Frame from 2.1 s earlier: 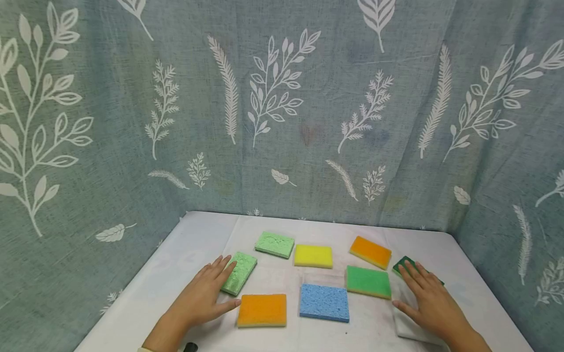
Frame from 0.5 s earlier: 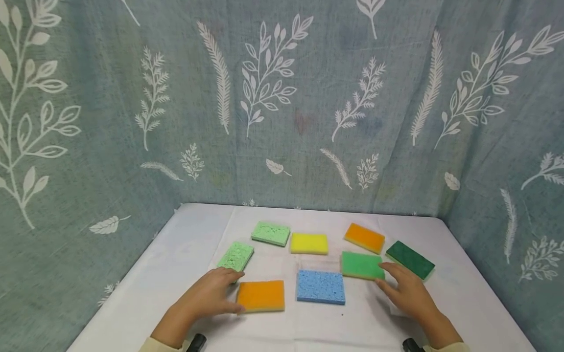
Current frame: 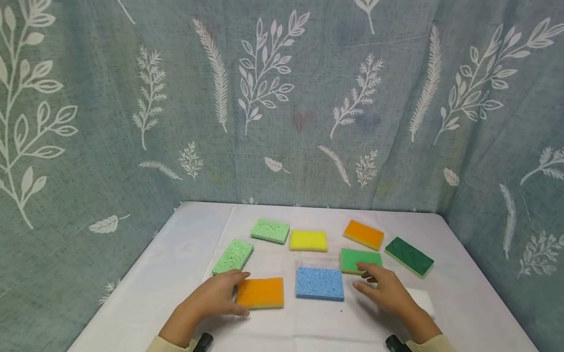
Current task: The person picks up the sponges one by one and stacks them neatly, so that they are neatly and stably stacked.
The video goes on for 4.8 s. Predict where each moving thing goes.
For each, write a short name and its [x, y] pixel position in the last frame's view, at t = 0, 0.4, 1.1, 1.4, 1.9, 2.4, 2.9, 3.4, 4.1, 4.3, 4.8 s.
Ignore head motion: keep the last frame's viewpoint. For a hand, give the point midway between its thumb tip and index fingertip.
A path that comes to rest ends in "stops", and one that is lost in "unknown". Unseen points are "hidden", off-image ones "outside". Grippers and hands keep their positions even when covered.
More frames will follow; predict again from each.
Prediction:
orange and yellow sponge: [260, 292] [261, 292] [269, 278] [283, 273] [301, 271] [310, 273] [315, 274] [315, 278] stops
blue cellulose sponge: [320, 284] [320, 284] [320, 283] [320, 286] [316, 288] [314, 290] [314, 292] stops
left hand: [240, 292] [240, 293] [248, 279] [261, 273] [279, 270] [289, 272] [292, 274] stops
right hand: [343, 272] [332, 281] [323, 281] stops

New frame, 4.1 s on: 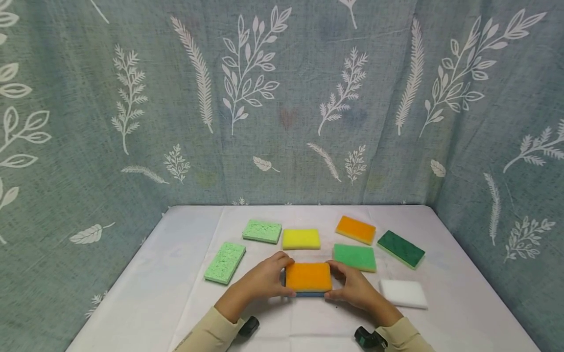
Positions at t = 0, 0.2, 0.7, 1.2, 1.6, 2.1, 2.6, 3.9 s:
left hand: [286, 278] [285, 277] [285, 276] [282, 276] [269, 270] [239, 262] [224, 262] [212, 266]

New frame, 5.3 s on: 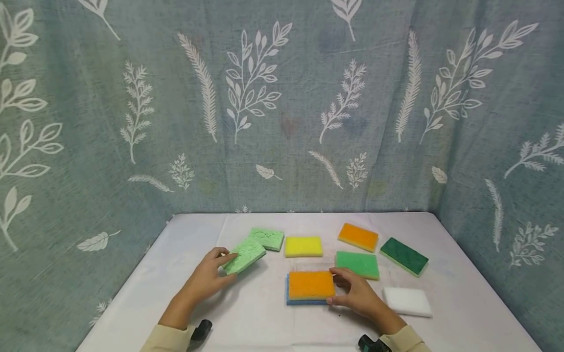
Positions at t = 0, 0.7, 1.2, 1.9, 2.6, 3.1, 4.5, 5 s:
light green cellulose sponge: [243, 256] [265, 258] [278, 259] [290, 264] [303, 271] [309, 274] [312, 279] [312, 279]
left hand: [227, 263] [245, 263] [258, 265] [271, 269] [282, 276] [288, 278] [290, 283] [291, 283]

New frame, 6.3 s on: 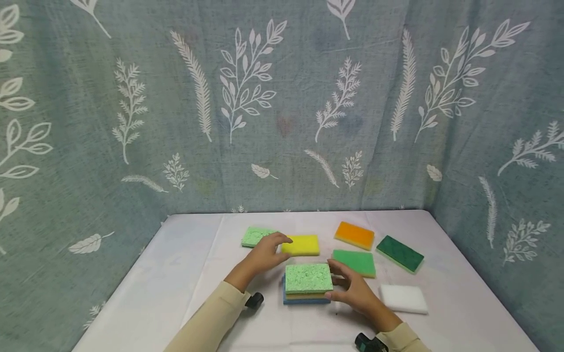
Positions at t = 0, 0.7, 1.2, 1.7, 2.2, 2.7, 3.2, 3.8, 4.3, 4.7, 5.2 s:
yellow sponge: [300, 245] [300, 245] [300, 245] [300, 246] [298, 246] [296, 246] [297, 251] [299, 254] [304, 266] [307, 270] [309, 274]
left hand: [281, 247] [285, 244] [284, 244] [284, 246] [282, 247] [280, 247] [279, 251] [281, 256] [286, 266] [289, 272] [290, 275]

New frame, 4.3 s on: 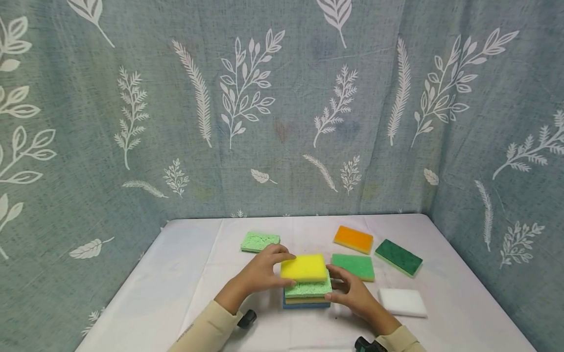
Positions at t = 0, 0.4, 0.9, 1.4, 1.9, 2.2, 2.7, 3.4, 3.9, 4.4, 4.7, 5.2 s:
left hand: [286, 270] [288, 275] [290, 279] [290, 280] [290, 280] [288, 278] [278, 260] [258, 245] [251, 240] [249, 239] [248, 241] [246, 244]

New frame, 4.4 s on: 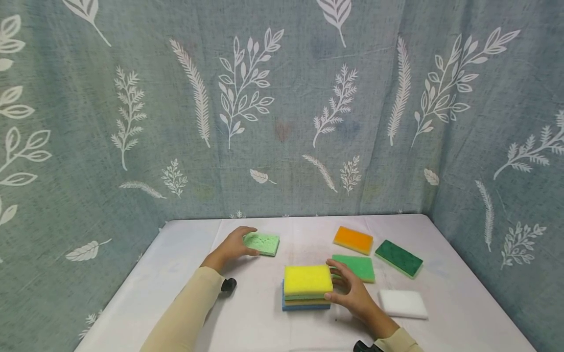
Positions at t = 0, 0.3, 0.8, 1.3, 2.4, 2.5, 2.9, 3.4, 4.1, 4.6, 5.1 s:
light green cellulose sponge: [261, 243] [261, 244] [261, 244] [264, 247] [270, 248] [272, 249] [278, 251] [282, 253] [291, 257] [299, 263] [308, 270]
left hand: [248, 240] [247, 242] [245, 245] [249, 247] [254, 249] [255, 249] [261, 251] [265, 254] [272, 258] [280, 264] [287, 270]

